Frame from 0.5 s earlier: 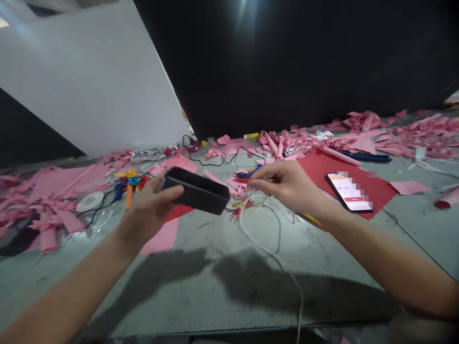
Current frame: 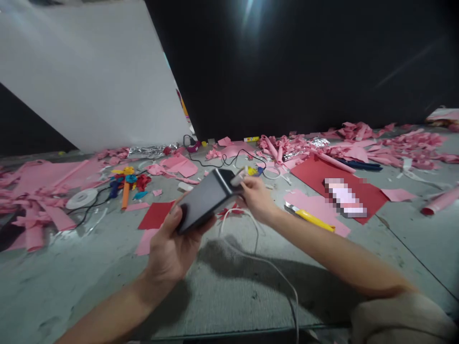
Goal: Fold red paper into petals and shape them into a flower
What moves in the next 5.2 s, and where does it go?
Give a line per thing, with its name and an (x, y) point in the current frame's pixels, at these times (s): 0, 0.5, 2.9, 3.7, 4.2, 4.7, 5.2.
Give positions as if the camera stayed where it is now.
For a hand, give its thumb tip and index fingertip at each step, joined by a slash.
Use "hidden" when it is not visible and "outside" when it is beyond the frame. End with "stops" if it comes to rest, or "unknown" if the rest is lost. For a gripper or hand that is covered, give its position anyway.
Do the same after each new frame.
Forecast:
red folded paper flower: (234, 210) (234, 210) (244, 198) stops
black power bank: (206, 200) (230, 223) (371, 181) stops
left hand: (184, 203)/(190, 198) (222, 220)/(223, 211) (241, 195)/(241, 202) (237, 198)/(237, 185) (247, 208)/(243, 194) (239, 202)/(242, 196) (238, 195)/(240, 193)

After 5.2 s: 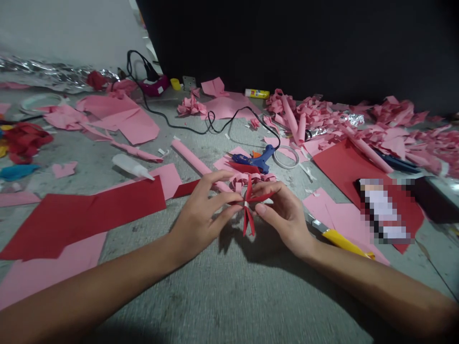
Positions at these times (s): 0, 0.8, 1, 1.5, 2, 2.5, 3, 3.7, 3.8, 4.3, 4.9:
red folded paper flower: (247, 204) (243, 205) (244, 206) (243, 209) (244, 207) (245, 208) (245, 206) (242, 206) (245, 209) (246, 210) (244, 215)
left hand: (237, 203)/(242, 200) (238, 205)/(242, 202) (241, 210)/(244, 205) (241, 211)/(246, 210) (240, 208)/(243, 209) (242, 211)/(244, 207) (241, 209)/(243, 201) (239, 206)/(238, 201) (243, 212)/(241, 207) (245, 211)/(243, 212) (247, 216)/(248, 215)
right hand: (256, 205)/(260, 199) (251, 211)/(245, 203) (249, 210)/(245, 209) (247, 212)/(243, 211) (248, 211)/(242, 208) (249, 210)/(243, 210) (249, 208)/(244, 206) (251, 214)/(243, 200) (250, 214)/(239, 201) (248, 213)/(235, 214) (245, 217)/(240, 226)

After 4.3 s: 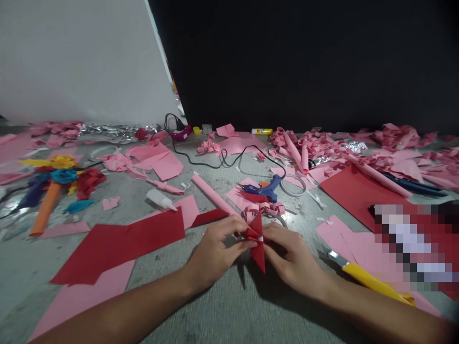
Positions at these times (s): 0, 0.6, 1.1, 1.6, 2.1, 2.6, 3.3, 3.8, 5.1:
red folded paper flower: (258, 240) (257, 245) (257, 244) (256, 244) (256, 242) (255, 236) (255, 231) stops
left hand: (257, 241)/(255, 241) (259, 246)/(260, 245) (258, 246)/(260, 242) (256, 246)/(258, 246) (256, 244)/(258, 243) (254, 239)/(254, 234) (248, 226)/(252, 223) (248, 228)/(251, 226) (251, 231)/(254, 228)
right hand: (260, 242)/(247, 243) (257, 246)/(253, 256) (258, 246)/(254, 259) (258, 245)/(259, 260) (255, 246)/(254, 253) (261, 239)/(251, 234) (264, 234)/(257, 236) (262, 235)/(256, 230) (260, 236)/(256, 230)

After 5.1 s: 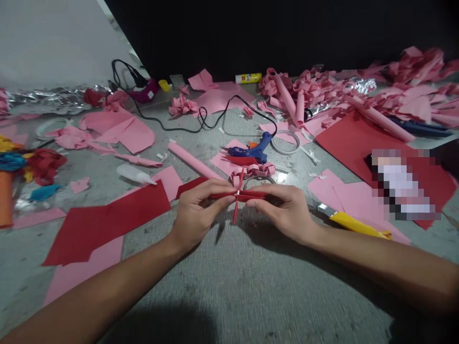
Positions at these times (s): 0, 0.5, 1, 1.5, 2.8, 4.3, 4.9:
red folded paper flower: (237, 195) (239, 196) (243, 199) (243, 201) (248, 213) (246, 216) (246, 217)
left hand: (236, 197)/(238, 193) (238, 197)/(237, 194) (239, 202)/(242, 200) (240, 204)/(243, 202) (243, 216)/(245, 210) (240, 225)/(246, 227) (241, 226)/(245, 228)
right hand: (246, 200)/(241, 195) (246, 199)/(242, 200) (246, 203)/(238, 197) (247, 202)/(241, 201) (250, 215)/(239, 207) (250, 221)/(238, 215) (252, 221)/(239, 213)

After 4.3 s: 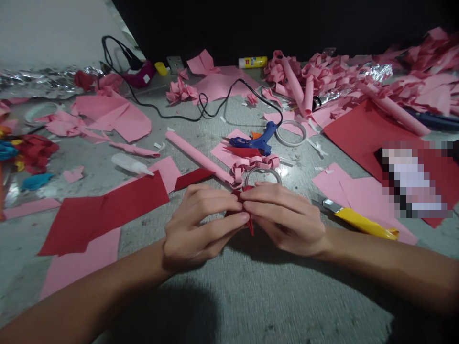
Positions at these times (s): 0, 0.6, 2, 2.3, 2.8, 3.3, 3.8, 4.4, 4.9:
red folded paper flower: (248, 210) (248, 211) (253, 240) (247, 234) (251, 235) (252, 235) (255, 235) (254, 248) (256, 253)
left hand: (242, 219)/(248, 222) (243, 221)/(247, 223) (253, 221)/(244, 224) (252, 215)/(240, 220) (253, 221)/(246, 226) (252, 222)/(250, 227) (251, 234)/(252, 231) (254, 239)/(247, 244) (255, 252)/(246, 253)
right hand: (252, 215)/(240, 210) (255, 215)/(242, 208) (258, 197)/(257, 221) (254, 226)/(251, 221) (250, 233)/(252, 227) (255, 224)/(256, 228) (255, 221)/(255, 223) (256, 235)/(255, 234) (255, 239)/(257, 237)

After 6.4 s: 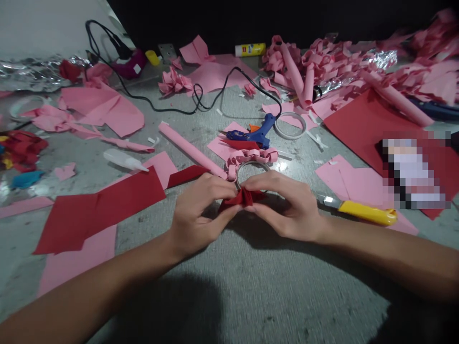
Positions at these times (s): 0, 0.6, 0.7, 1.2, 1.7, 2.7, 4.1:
red folded paper flower: (244, 198) (246, 204) (246, 203) (244, 202) (243, 207) (244, 211) (256, 247)
left hand: (243, 203)/(240, 201) (239, 204)/(248, 198) (240, 204)/(247, 199) (238, 204)/(246, 195) (239, 207)/(244, 201) (243, 203)/(242, 196) (248, 250)/(243, 244)
right hand: (247, 210)/(244, 192) (251, 208)/(245, 201) (251, 207)/(245, 200) (252, 208)/(243, 201) (250, 211)/(243, 204) (245, 201)/(241, 190) (256, 247)/(252, 240)

